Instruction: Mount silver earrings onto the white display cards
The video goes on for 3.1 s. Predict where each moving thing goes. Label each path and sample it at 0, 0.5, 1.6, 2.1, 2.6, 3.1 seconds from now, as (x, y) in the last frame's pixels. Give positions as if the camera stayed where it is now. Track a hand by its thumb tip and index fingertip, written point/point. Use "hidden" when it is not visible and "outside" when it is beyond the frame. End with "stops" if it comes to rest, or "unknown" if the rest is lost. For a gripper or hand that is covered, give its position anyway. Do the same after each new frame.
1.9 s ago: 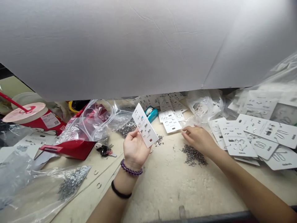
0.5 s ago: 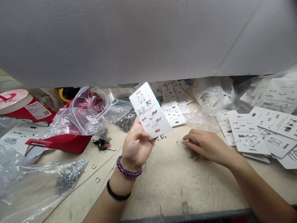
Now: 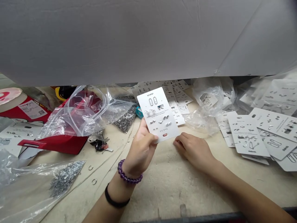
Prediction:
white earring display card: (159, 115) (176, 122) (184, 133) (175, 123) (173, 120) (171, 122)
left hand: (160, 136)/(154, 109) (175, 137)/(173, 121) (177, 142)/(179, 127) (154, 124)/(150, 107) (178, 140)/(174, 134) (179, 138)/(173, 134)
right hand: (177, 141)/(179, 145) (189, 134)/(186, 133) (197, 123)/(201, 113) (187, 133)/(183, 126) (183, 137)/(176, 133) (181, 143)/(174, 135)

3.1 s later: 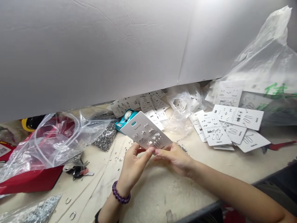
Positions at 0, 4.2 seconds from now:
left hand: (153, 147)/(151, 143) (142, 148)/(140, 142)

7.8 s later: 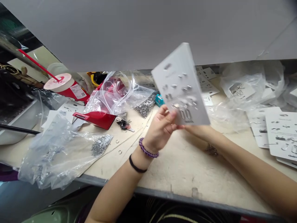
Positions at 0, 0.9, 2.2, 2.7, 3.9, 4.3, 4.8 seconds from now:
white earring display card: (180, 87) (146, 87) (186, 125) (192, 122) (180, 99) (187, 102) (189, 106)
left hand: (175, 111)/(174, 107) (153, 101)/(153, 102) (193, 132)/(191, 123) (189, 130)/(188, 123) (178, 112)/(174, 106) (183, 116)/(179, 115) (186, 118)/(181, 117)
right hand: (176, 118)/(175, 119) (168, 115)/(170, 118) (191, 131)/(188, 137) (192, 132)/(190, 134) (207, 135)/(206, 141) (206, 118)/(204, 123) (200, 116)/(200, 115)

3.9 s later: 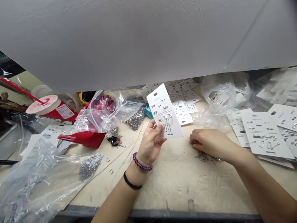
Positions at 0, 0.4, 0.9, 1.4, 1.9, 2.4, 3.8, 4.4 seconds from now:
white earring display card: (165, 112) (172, 115) (175, 118) (167, 122) (140, 116) (145, 117) (162, 133) (163, 134)
left hand: (164, 125)/(161, 119) (170, 127)/(166, 126) (173, 129)/(169, 128) (177, 133)/(165, 121) (150, 120)/(146, 117) (151, 120)/(149, 119) (165, 144)/(166, 133) (165, 142)/(168, 134)
right hand: (196, 143)/(197, 148) (190, 128)/(190, 132) (185, 126)/(185, 124) (178, 133)/(178, 133) (169, 131)/(168, 135) (171, 134)/(172, 136) (172, 140)/(167, 142) (169, 142)/(166, 142)

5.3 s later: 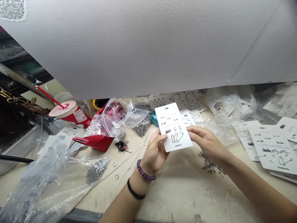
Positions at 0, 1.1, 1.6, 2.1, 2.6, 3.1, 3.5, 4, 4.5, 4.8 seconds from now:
white earring display card: (174, 127) (181, 121) (196, 155) (159, 115) (171, 121) (174, 127) (173, 128) (173, 127) (176, 140) (176, 143)
left hand: (169, 133)/(169, 122) (175, 136)/(170, 121) (177, 146)/(175, 139) (165, 132)/(164, 130) (173, 134)/(174, 131) (179, 141)/(178, 137) (179, 142)/(179, 135) (178, 141)/(177, 135) (184, 150)/(183, 141) (188, 154)/(183, 148)
right hand: (187, 131)/(179, 133) (182, 135)/(178, 130) (189, 152)/(186, 137) (233, 124)/(226, 128) (215, 126)/(211, 127) (211, 127)/(212, 133) (219, 122)/(218, 126) (219, 120)/(216, 124) (201, 145)/(196, 147) (189, 152)/(185, 151)

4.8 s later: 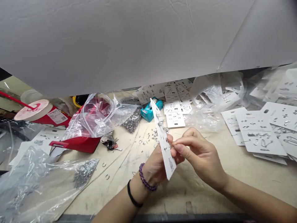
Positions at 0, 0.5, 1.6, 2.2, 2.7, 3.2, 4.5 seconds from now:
white earring display card: (163, 139) (162, 138) (162, 136) (168, 139) (170, 137) (165, 143) (165, 134)
left hand: (175, 150)/(171, 143) (175, 151)/(170, 145) (174, 151)/(169, 146) (177, 150)/(171, 145) (176, 151)/(172, 145) (180, 156)/(170, 148) (172, 149)/(169, 140)
right hand: (177, 146)/(172, 146) (176, 148)/(172, 148) (177, 147)/(174, 152) (177, 148)/(176, 153) (177, 150)/(175, 155) (177, 152)/(177, 159) (177, 148)/(174, 150)

